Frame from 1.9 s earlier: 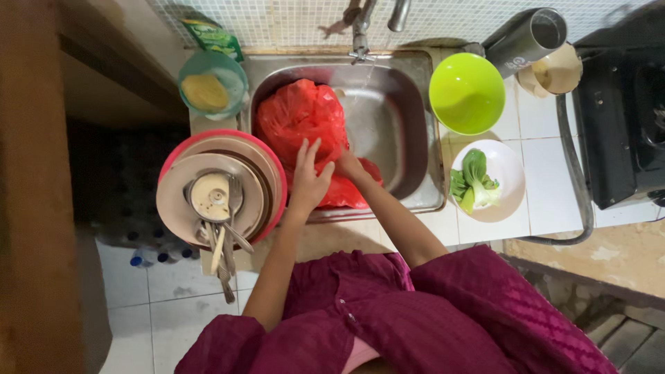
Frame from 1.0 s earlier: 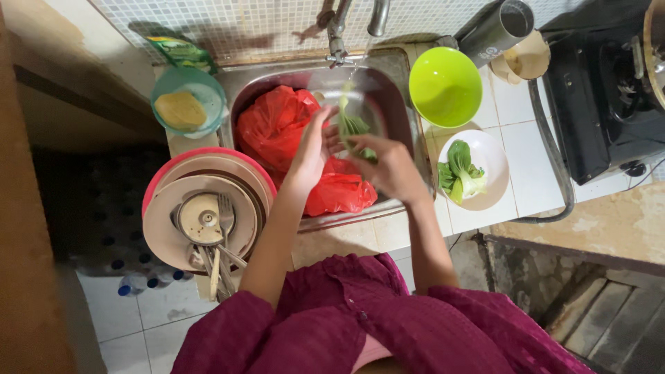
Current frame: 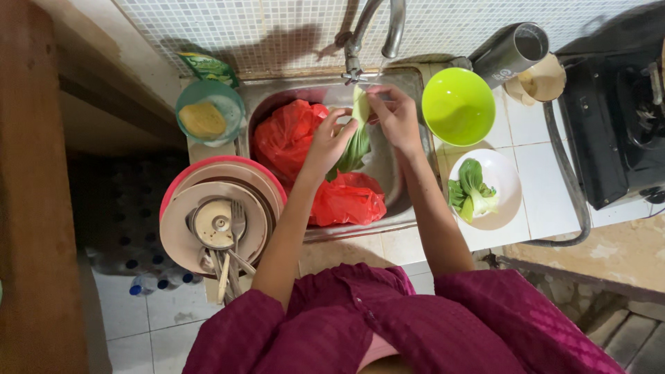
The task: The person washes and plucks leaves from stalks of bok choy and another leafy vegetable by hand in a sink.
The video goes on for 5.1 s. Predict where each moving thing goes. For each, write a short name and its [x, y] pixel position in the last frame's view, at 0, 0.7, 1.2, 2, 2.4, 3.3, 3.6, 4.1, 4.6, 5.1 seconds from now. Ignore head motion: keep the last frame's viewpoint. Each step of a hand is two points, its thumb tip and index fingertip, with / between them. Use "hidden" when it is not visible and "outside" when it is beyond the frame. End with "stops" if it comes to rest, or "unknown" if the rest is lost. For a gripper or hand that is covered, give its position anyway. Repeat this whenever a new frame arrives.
broad bok choy leaf: [355, 133] [353, 123] [363, 99] [379, 108] [370, 99] [357, 98] [362, 99] [371, 113] [365, 119] [364, 111]
left hand: [354, 126]/[354, 116] [351, 118]/[351, 106] [328, 99]/[325, 96] [364, 71]/[354, 68] [348, 73]/[348, 66] [348, 101]/[354, 97] [362, 107]/[367, 94] [366, 128]/[366, 91] [361, 135]/[351, 100] [363, 118]/[357, 94]
right hand: [370, 98]/[369, 91] [366, 109]/[373, 95] [409, 85]/[419, 80] [412, 131]/[417, 120] [407, 129]/[409, 124] [378, 115]/[378, 110] [381, 124]/[371, 116] [402, 96]/[390, 101] [380, 100]/[385, 93] [377, 109]/[383, 84]

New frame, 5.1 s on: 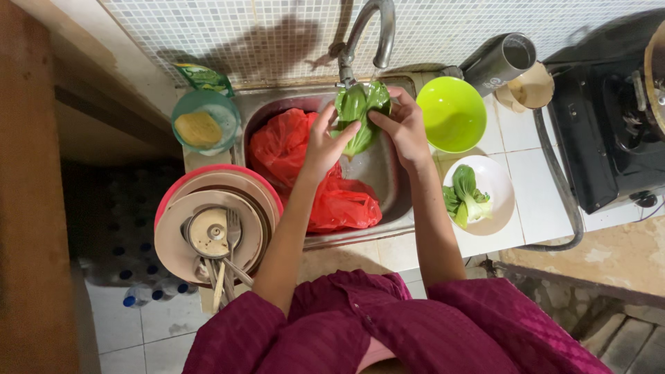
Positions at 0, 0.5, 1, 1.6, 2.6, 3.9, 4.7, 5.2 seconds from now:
broad bok choy leaf: [359, 117] [359, 127] [363, 133] [389, 115] [360, 140] [350, 152] [350, 148] [360, 123]
left hand: [359, 125]/[352, 101] [355, 130]/[348, 97] [360, 139]/[357, 110] [339, 125]/[335, 111] [357, 122]/[353, 106] [346, 140]/[344, 131] [344, 140]/[341, 134] [327, 116]/[329, 119]
right hand: [372, 116]/[377, 91] [376, 114]/[377, 101] [368, 119]/[374, 97] [424, 113]/[440, 116] [366, 123]/[369, 116] [367, 112]/[371, 103] [373, 106]/[370, 105] [409, 103]/[411, 96]

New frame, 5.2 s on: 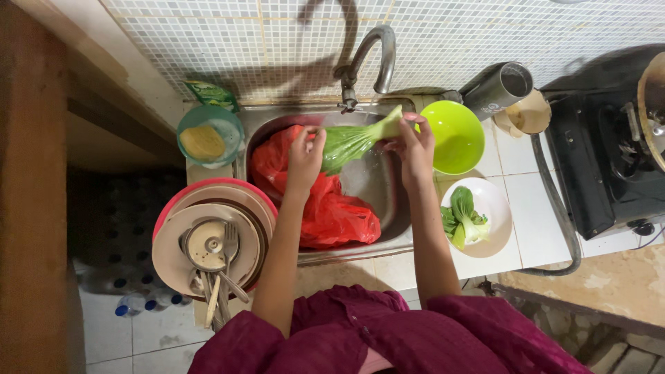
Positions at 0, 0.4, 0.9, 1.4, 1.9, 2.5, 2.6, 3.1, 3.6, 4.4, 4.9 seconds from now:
broad bok choy leaf: [355, 141] [357, 148] [364, 145] [352, 145] [347, 144] [344, 137] [350, 137] [360, 142] [367, 129] [369, 126] [375, 133]
left hand: [323, 134]/[325, 136] [343, 121]/[336, 125] [347, 105]/[353, 102] [345, 148]/[345, 139] [337, 142]/[337, 127] [341, 133]/[340, 119] [347, 135]/[348, 121] [355, 145]/[351, 138] [361, 128]/[354, 112] [378, 146]/[373, 134] [376, 151]/[380, 151]
right hand: [403, 123]/[405, 117] [390, 159]/[391, 150] [371, 154]/[367, 148] [364, 150]/[359, 139] [362, 152]/[358, 145] [359, 136]/[359, 134] [364, 132]/[362, 138] [380, 124]/[374, 135] [372, 137]/[367, 127] [386, 120]/[381, 119] [385, 135]/[387, 115]

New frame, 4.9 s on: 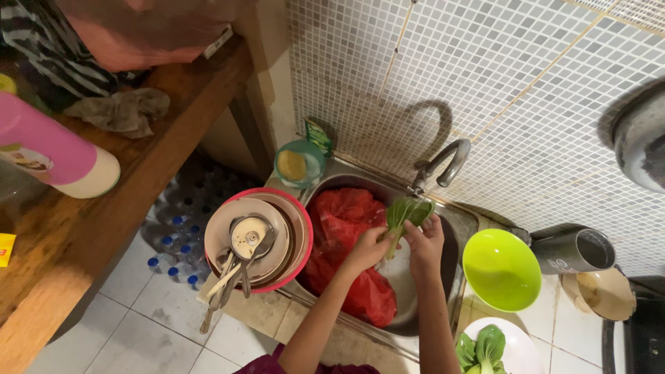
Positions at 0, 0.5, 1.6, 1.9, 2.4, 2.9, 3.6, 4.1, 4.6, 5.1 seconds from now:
broad bok choy leaf: [403, 219] [409, 224] [438, 224] [426, 220] [420, 221] [417, 214] [403, 218] [396, 210] [393, 213] [389, 227]
left hand: [396, 233]/[400, 237] [393, 243]/[398, 224] [413, 218]/[413, 208] [406, 220]/[409, 212] [403, 220]/[405, 212] [396, 221]/[399, 209] [388, 234]/[391, 218] [382, 237]/[387, 228] [373, 244]/[379, 241] [372, 257]/[374, 263]
right hand: [410, 224]/[421, 210] [424, 221]/[433, 215] [432, 228]/[437, 221] [414, 224]/[419, 218] [407, 227]/[414, 215] [406, 220]/[412, 211] [400, 220]/[401, 220] [393, 216]/[401, 203] [393, 211]/[408, 197] [415, 203]/[408, 197]

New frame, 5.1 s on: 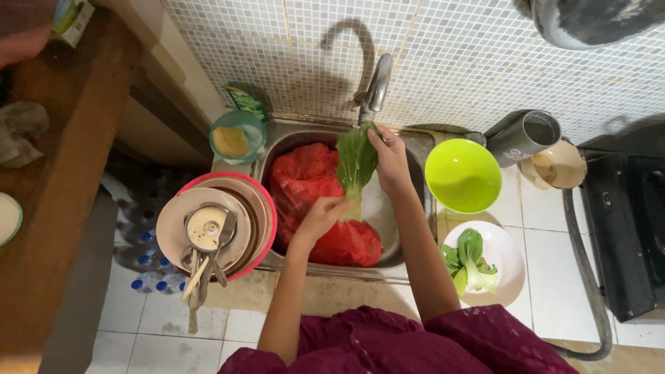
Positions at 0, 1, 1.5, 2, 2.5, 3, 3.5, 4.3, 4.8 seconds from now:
broad bok choy leaf: [356, 166] [355, 139] [350, 133] [337, 130] [338, 121] [350, 115] [361, 125] [424, 236] [467, 276]
left hand: [352, 201]/[357, 206] [349, 135]/[353, 131] [336, 130]/[343, 123] [326, 125]/[333, 118] [327, 115]/[335, 107] [325, 112]/[335, 109] [355, 127]/[355, 111] [398, 225]/[404, 220] [440, 282]/[436, 259]
right hand: [372, 132]/[363, 129] [356, 168]/[357, 157] [377, 170]/[372, 166] [363, 173]/[360, 172] [359, 172]/[356, 167] [371, 148]/[368, 146] [368, 151]/[364, 148] [457, 277]/[458, 273] [482, 324]/[491, 318]

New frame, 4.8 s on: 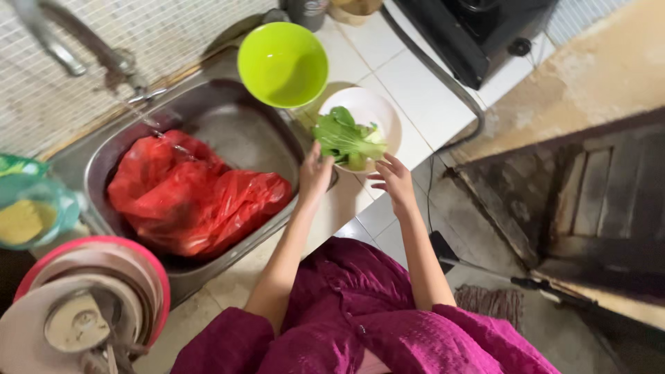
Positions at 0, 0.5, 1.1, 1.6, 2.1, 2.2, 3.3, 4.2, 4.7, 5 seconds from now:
red plastic bag: [187, 193] [187, 193] [142, 208] [147, 213] [153, 212] [155, 214] [151, 209] stops
broad bok choy leaf: [345, 138] [321, 137] stops
long bok choy leaf: hidden hidden hidden hidden [168, 219] [171, 224] [206, 176] [71, 91] [59, 86] [61, 80]
left hand: [329, 163]/[315, 146] [246, 207]/[228, 194] [211, 226]/[205, 223] [188, 249]/[178, 256] [207, 273]/[178, 256] [204, 270]/[167, 268] [206, 242]/[169, 226] [117, 114]/[84, 88] [92, 94]/[74, 79] [94, 92]/[74, 79]
right hand: [379, 165]/[385, 154] [296, 185]/[292, 181] [227, 212]/[219, 193] [214, 220]/[213, 215] [152, 211]/[132, 205] [160, 219]/[145, 211] [222, 158]/[221, 158] [151, 128]/[149, 123] [144, 134]/[130, 124] [134, 129]/[126, 120]

